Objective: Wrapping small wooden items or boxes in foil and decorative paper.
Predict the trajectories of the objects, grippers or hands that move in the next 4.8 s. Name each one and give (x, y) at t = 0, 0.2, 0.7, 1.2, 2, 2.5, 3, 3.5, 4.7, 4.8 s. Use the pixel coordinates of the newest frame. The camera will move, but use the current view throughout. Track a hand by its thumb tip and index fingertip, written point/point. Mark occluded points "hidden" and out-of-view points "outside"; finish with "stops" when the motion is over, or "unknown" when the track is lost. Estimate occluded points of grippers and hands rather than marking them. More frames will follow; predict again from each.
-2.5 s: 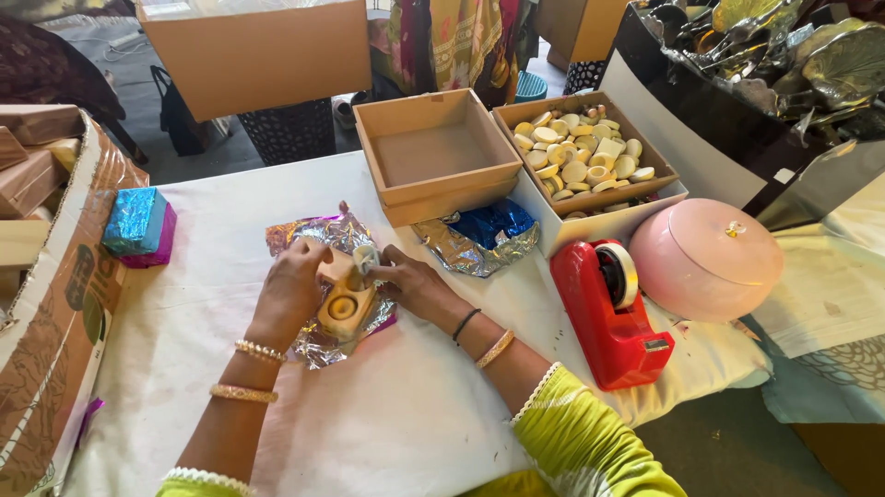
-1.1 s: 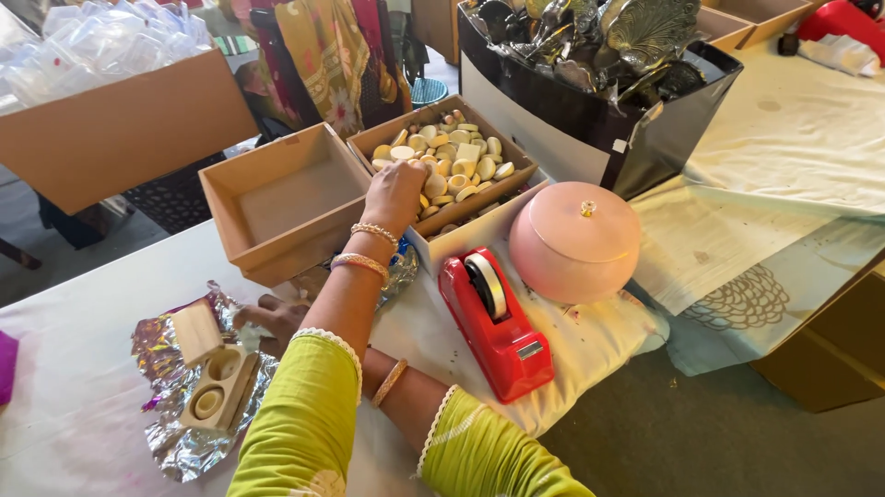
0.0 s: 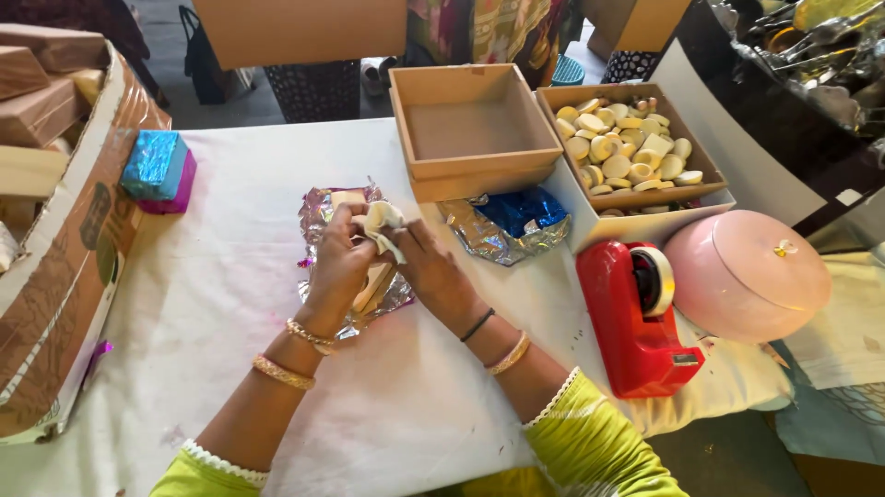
purple and silver foil sheet: (353, 260) (353, 260) (353, 260) (353, 260) (353, 260) (353, 260) (353, 260) (361, 253) (369, 267) (369, 267)
wooden box base with two round holes: (372, 287) (372, 287) (372, 287) (367, 296) (355, 282) (368, 290) (389, 279) (400, 234) (369, 264) (367, 269)
flat wooden box lid: (347, 203) (347, 203) (347, 203) (347, 203) (356, 244) (369, 262) (390, 266) (405, 223) (367, 247) (365, 251)
small white cloth: (382, 226) (385, 248) (431, 229) (464, 258) stops
small round wooden piece: (373, 228) (377, 239) (366, 250) (373, 261) (374, 260) hidden hidden hidden hidden hidden
left hand: (377, 238)/(379, 211) (379, 245)/(381, 220) (368, 247)/(368, 241) (374, 257)/(377, 245) (336, 248)/(354, 220) (365, 299)/(344, 267) (365, 287)/(369, 244) (423, 319)/(392, 282) (341, 213)/(325, 199) (329, 216)/(290, 187)
right hand: (396, 265)/(386, 233) (389, 262)/(393, 240) (441, 230)/(447, 208) (384, 278)/(383, 241) (367, 294)/(381, 243) (381, 279)/(395, 245) (389, 266)/(385, 249) (414, 223)/(413, 207) (393, 224)/(396, 209) (395, 228)/(399, 210)

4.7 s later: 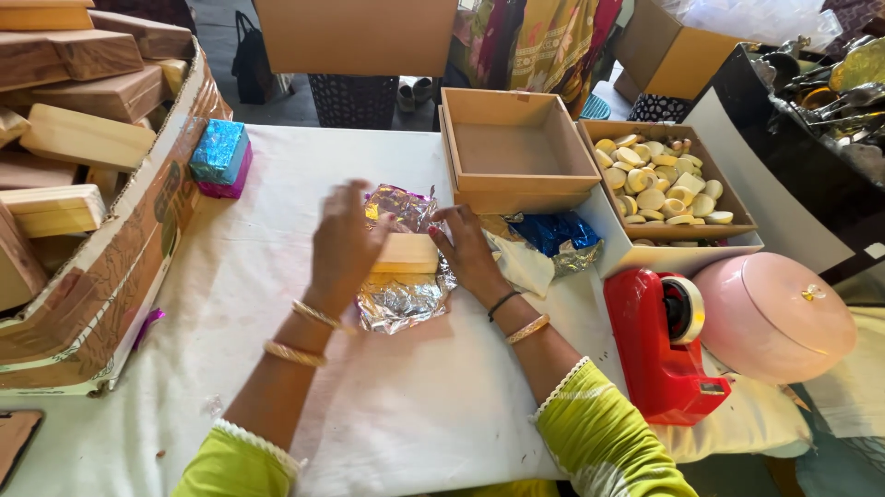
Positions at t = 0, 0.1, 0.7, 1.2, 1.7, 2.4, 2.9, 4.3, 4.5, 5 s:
flat wooden box lid: (405, 250) (403, 254) (403, 254) (405, 268) hidden hidden hidden hidden hidden hidden
left hand: (391, 214)/(377, 199) (376, 216)/(345, 184) (367, 235)/(369, 233) (375, 283)/(386, 251) (373, 280)/(373, 269) (382, 274)/(390, 236) (380, 273)/(381, 234) (370, 268)/(372, 232) stops
right hand: (432, 231)/(435, 217) (433, 234)/(438, 218) (430, 237)/(431, 214) (436, 266)/(437, 248) (441, 279)/(443, 268) (430, 282)/(423, 238) (451, 283)/(440, 263) (435, 224)/(434, 221) (422, 292)/(408, 266) (410, 300)/(411, 289)

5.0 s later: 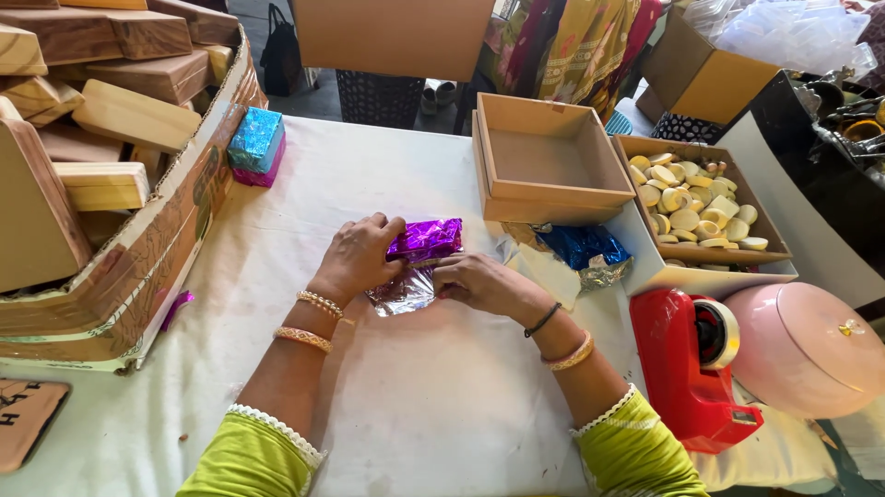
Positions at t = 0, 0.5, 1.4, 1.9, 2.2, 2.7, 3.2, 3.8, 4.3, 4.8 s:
purple and silver foil sheet: (419, 258) (420, 255) (412, 245) (408, 239) (415, 232) stops
left hand: (398, 261)/(399, 229) (404, 264)/(405, 234) (387, 255)/(394, 242) (359, 218)/(360, 208) (414, 240)/(420, 230) (406, 249)/(421, 237) (408, 248)/(421, 235) (407, 247)/(421, 235) (405, 248)/(420, 232) (405, 246)/(381, 204)
right hand: (440, 301)/(441, 290) (438, 289)/(438, 279) (437, 228)/(446, 221) (436, 226)/(447, 222) (437, 227)/(446, 221) (455, 207)/(463, 206) (466, 226)/(483, 214) (452, 233)/(463, 218) (439, 232)/(436, 219) (449, 227)/(446, 215)

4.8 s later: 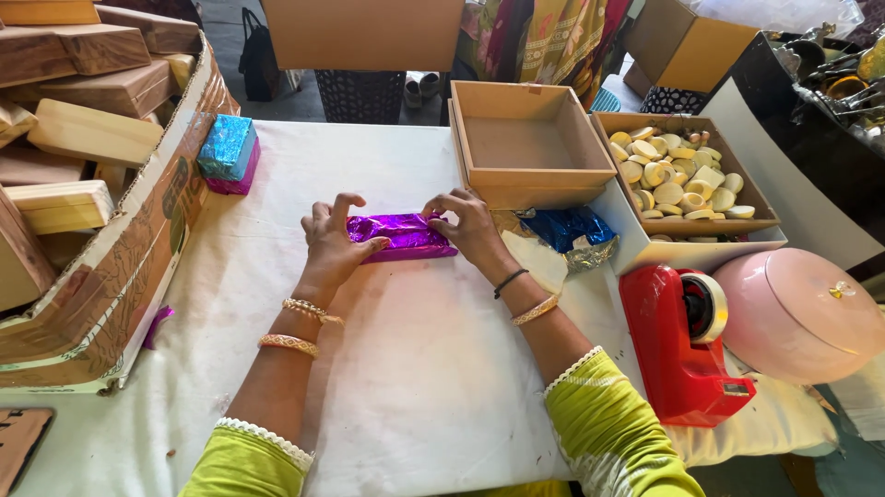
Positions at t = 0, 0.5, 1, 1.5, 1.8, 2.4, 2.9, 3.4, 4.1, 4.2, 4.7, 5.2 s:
left hand: (387, 245)/(359, 204) (388, 243)/(366, 209) (377, 237)/(370, 216) (370, 230)/(364, 227) (368, 224)/(354, 235) (360, 219)/(341, 236) (408, 245)/(406, 242) (405, 252)/(403, 233) stops
right hand: (429, 223)/(425, 210) (430, 221)/(419, 216) (434, 224)/(425, 216) (430, 224)/(429, 226) (429, 219)/(442, 233) (429, 222)/(444, 233) (430, 224)/(445, 234) (432, 223)/(443, 236) (490, 220)/(500, 218) (542, 248)/(546, 247) (752, 367)/(752, 361) (736, 371)/(738, 368)

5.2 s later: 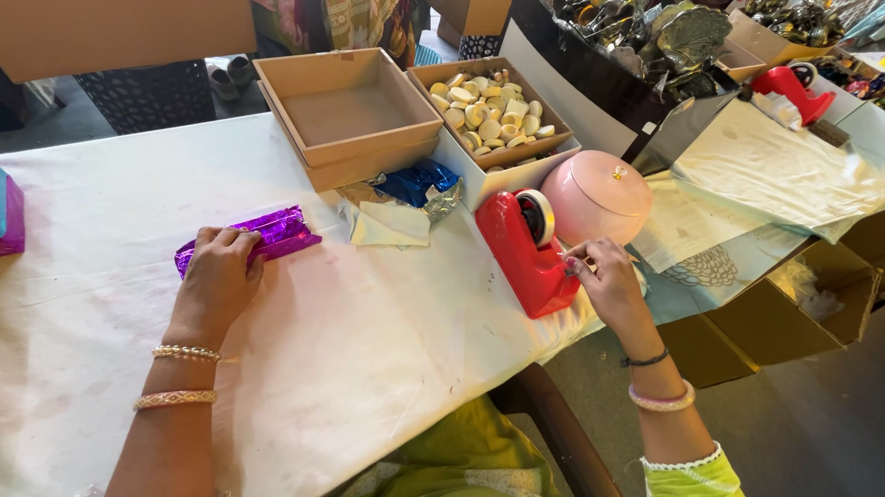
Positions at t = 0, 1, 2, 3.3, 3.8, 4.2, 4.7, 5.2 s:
strip of clear tape: (567, 258) (571, 274) (451, 314) (265, 227) (263, 225) (269, 217) (264, 206) (262, 215)
left hand: (260, 256)/(258, 235) (257, 258)/(255, 236) (257, 258)/(254, 239) (259, 262)/(258, 245) (259, 262)/(258, 245) (256, 260)/(256, 246) (259, 265)/(262, 238) (252, 243)/(245, 219)
right hand: (569, 260)/(570, 258) (576, 278)/(578, 265) (448, 315)/(454, 309) (266, 228)/(270, 208) (270, 225)/(269, 214) (275, 216)/(271, 206) (263, 200)/(267, 196) (265, 211)/(262, 199)

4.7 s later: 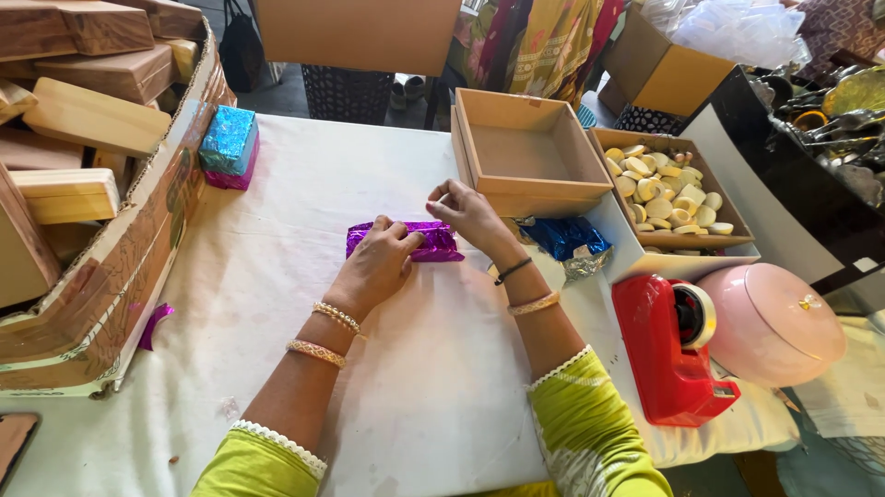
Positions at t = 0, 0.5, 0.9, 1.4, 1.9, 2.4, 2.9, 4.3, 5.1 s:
strip of clear tape: (426, 211) (421, 219) (413, 224) (408, 226) (408, 223) (409, 226) stops
left hand: (406, 262)/(417, 239) (410, 241)/(411, 219) (416, 228)/(410, 223) (407, 223)/(404, 222) (408, 223)/(405, 224) (399, 228)/(401, 205) (399, 233)/(403, 211) (401, 238)/(411, 227) (404, 239)/(409, 223)
right hand: (428, 206)/(431, 203) (425, 216)/(426, 205) (415, 225)/(417, 214) (415, 230)/(415, 226) (412, 226)/(414, 217) (417, 225)/(422, 216) (416, 231)/(421, 220) (414, 233)/(420, 220) (418, 228)/(415, 214)

